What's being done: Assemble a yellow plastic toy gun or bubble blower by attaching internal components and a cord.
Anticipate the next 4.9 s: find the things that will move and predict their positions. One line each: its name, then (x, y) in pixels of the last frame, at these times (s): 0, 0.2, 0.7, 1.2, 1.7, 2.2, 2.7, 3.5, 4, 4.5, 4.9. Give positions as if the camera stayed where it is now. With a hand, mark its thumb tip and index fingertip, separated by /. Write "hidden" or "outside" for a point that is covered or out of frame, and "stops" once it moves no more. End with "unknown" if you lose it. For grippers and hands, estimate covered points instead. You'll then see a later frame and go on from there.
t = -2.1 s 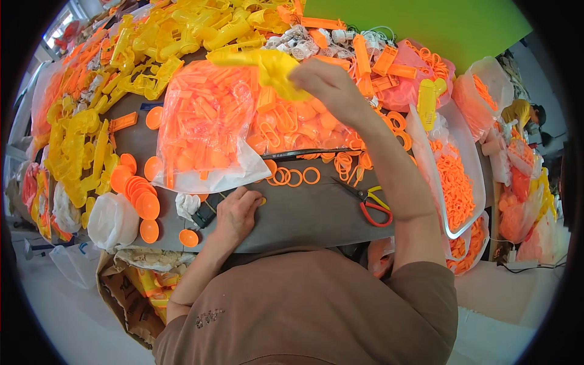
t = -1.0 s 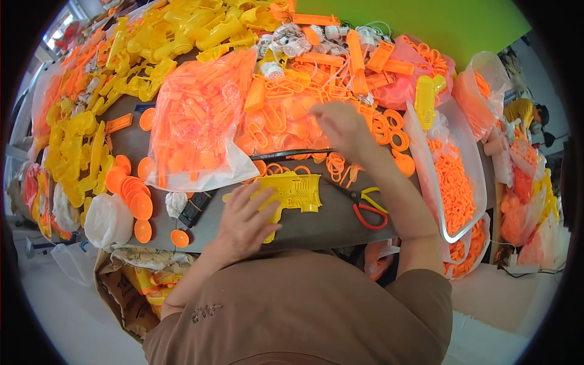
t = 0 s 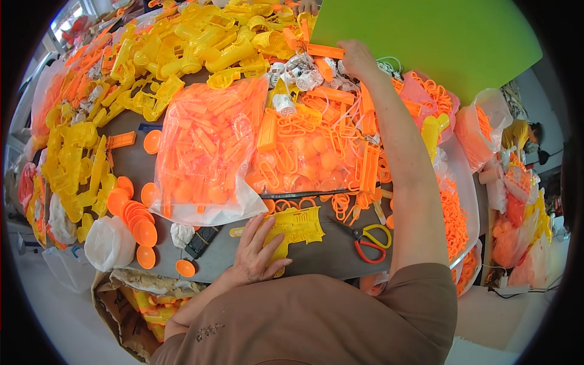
white motor mechanism with tube and wires: (344, 67) (343, 64) (340, 54) (263, 175) (257, 169) (270, 164) (265, 168) (265, 175) (266, 179) (262, 173) (261, 177)
orange battery compartment: (326, 52) (323, 52) (379, 7) (292, 84) (309, 129) (284, 153) stops
left hand: (289, 261)/(279, 236) (286, 259)/(279, 239) (271, 242)/(268, 229) (222, 158)/(264, 175) (247, 172)/(271, 165) (267, 166)/(277, 160) (277, 175)/(276, 160) (268, 181)/(271, 153) (248, 173)/(277, 153) (283, 194)/(251, 140) (282, 196)/(249, 148)
right hand: (345, 52)/(341, 46) (344, 57)/(341, 51) (385, 12)/(374, 10) (322, 60)/(280, 50) (339, 120)/(292, 101) (301, 165)/(298, 143) (292, 175)/(292, 171) (285, 180)/(282, 178) (283, 201)/(283, 198) (287, 167)/(287, 164) (290, 183)/(276, 169)

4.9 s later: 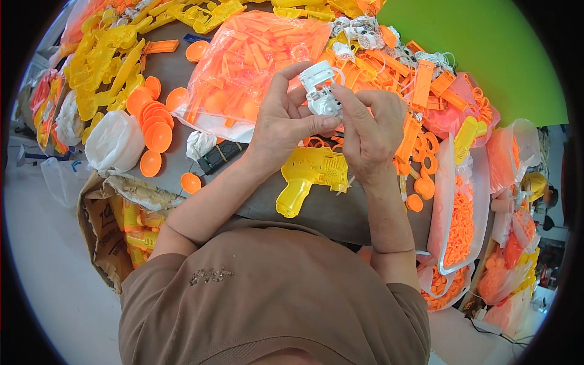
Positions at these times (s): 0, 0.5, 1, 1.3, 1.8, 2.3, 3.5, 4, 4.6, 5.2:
white motor mechanism with tube and wires: (321, 89) (320, 91) (314, 93) (320, 96) (320, 97) (319, 101) (287, 90) (289, 89) (285, 85) (293, 86)
left hand: (334, 118)/(310, 67) (335, 121)/(306, 70) (331, 125)/(305, 73) (328, 126)/(311, 72) (329, 127)/(314, 74) (328, 132)/(315, 77) (272, 86)/(295, 82) (267, 80)/(298, 82) (264, 77)/(294, 76) (280, 80)/(303, 79)
right hand: (343, 112)/(338, 89) (340, 118)/(332, 94) (340, 123)/(326, 103) (345, 121)/(333, 103) (338, 120)/(334, 103) (330, 123)/(329, 108) (349, 113)/(347, 101) (302, 140)/(307, 124) (313, 138)/(323, 113) (329, 122)/(340, 113)

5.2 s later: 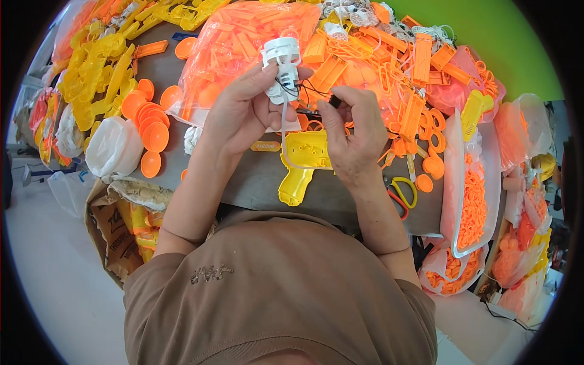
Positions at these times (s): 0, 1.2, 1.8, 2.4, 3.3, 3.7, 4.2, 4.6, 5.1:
yellow toy gun shell half: (306, 156) (306, 156) (307, 167) (309, 167) (309, 173) (314, 171) (311, 154) stops
white motor mechanism with tube and wires: (282, 69) (309, 114) (332, 130) (330, 132) (342, 135) (347, 140) (342, 136) (345, 132) (346, 130)
left hand: (266, 64)/(293, 62) (300, 110)/(308, 106) (326, 134)/(328, 122) (325, 134)/(327, 126) (336, 141)/(339, 122) (336, 148)/(340, 128) (336, 140)/(339, 122) (318, 184)/(311, 162) (332, 231)/(331, 217)
right hand: (324, 103)/(334, 92) (319, 152)/(323, 155) (332, 162)/(335, 165) (335, 163)/(340, 169) (330, 163)/(339, 149) (335, 179)/(333, 157) (370, 152)/(374, 131) (362, 128)/(357, 118) (370, 124)/(360, 114)

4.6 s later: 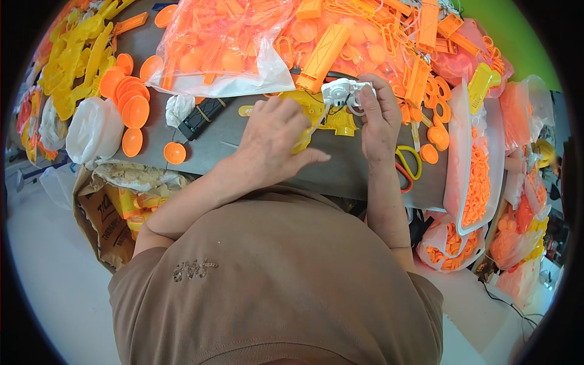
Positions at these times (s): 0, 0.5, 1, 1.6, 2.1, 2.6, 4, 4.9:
yellow toy gun shell half: (312, 114) (312, 114) (312, 114) (312, 114) (312, 114) (312, 114) (288, 129) (294, 125)
white motor mechanism with tube and wires: (345, 94) (346, 92) (349, 84) (352, 101) (346, 107) (329, 106) (317, 117) (321, 122)
orange battery compartment: (325, 57) (325, 57) (325, 57) (325, 57) (288, 98) (270, 121) (266, 123) (271, 136)
left hand: (315, 151)/(307, 127) (332, 204)/(330, 189) (358, 180)/(365, 172) (310, 74)/(321, 69) (263, 115)/(272, 103) (271, 136)/(292, 109) (274, 135)/(273, 118) (273, 120)/(275, 96)
right hand: (364, 90)/(358, 79) (372, 86)/(361, 75) (376, 79)/(364, 67) (379, 97)/(363, 84) (373, 108)/(362, 94) (352, 108)/(348, 99) (338, 116)/(335, 105) (338, 128)/(339, 116)

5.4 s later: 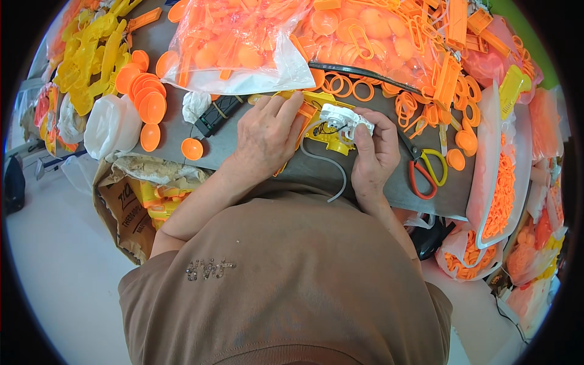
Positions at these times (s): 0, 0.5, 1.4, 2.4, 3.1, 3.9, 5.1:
yellow toy gun shell half: (313, 123) (312, 123) (311, 130) (311, 130) (306, 151) (313, 110) (296, 119)
white motor mechanism with tube and wires: (345, 120) (345, 121) (335, 111) (331, 119) (324, 133) (292, 97) (294, 86)
orange battery compartment: (296, 130) (292, 133) (292, 138) hidden (259, 180) (274, 154) (274, 157)
left hand: (300, 118)/(299, 97) (298, 114)/(296, 93) (310, 125)/(313, 108) (312, 139)/(315, 133) (300, 136)/(320, 109) (293, 118)/(285, 76) (288, 115)/(282, 77)
right hand: (362, 128)/(364, 114) (357, 129)/(365, 115) (356, 113)/(356, 104) (335, 115)/(341, 96) (346, 132)/(343, 103) (312, 145)/(327, 70) (301, 130)/(317, 76)

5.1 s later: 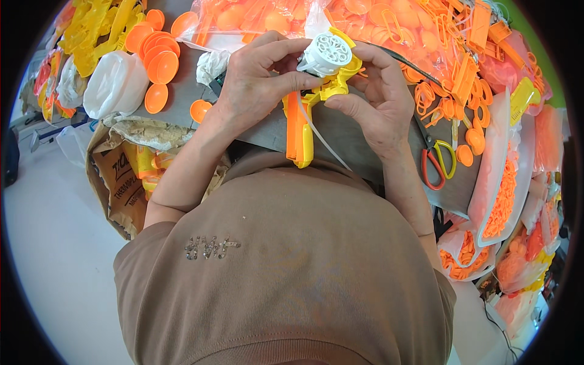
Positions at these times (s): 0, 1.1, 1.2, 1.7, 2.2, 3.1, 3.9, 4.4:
yellow toy gun shell half: (324, 87) (359, 96) (363, 96) (342, 95) stops
white motor mechanism with tube and wires: (324, 56) (380, 82) (382, 82) (374, 82) stops
orange battery compartment: (297, 123) (317, 127) (319, 126) (329, 114) stops
scissors with red and yellow handles: (433, 153) (433, 153) (433, 153) (433, 153) (431, 171) (360, 212) (354, 211) (353, 209)
orange oval plastic loop: hidden (433, 118) (433, 118) (433, 118) (412, 139) (373, 130) stops
left hand: (314, 83)/(313, 45) (363, 88)/(374, 74) (365, 88)/(374, 72) (327, 182)/(337, 176) (327, 184)/(334, 182) (327, 187)/(339, 186) (322, 186)/(336, 186) (321, 186)/(336, 186)
right hand: (328, 99)/(351, 48) (371, 110)/(397, 85) (375, 111)/(403, 87) (456, 171)/(465, 160) (437, 190)/(446, 169) (352, 240)/(363, 196) (339, 232)/(355, 198) (341, 228)/(354, 194)

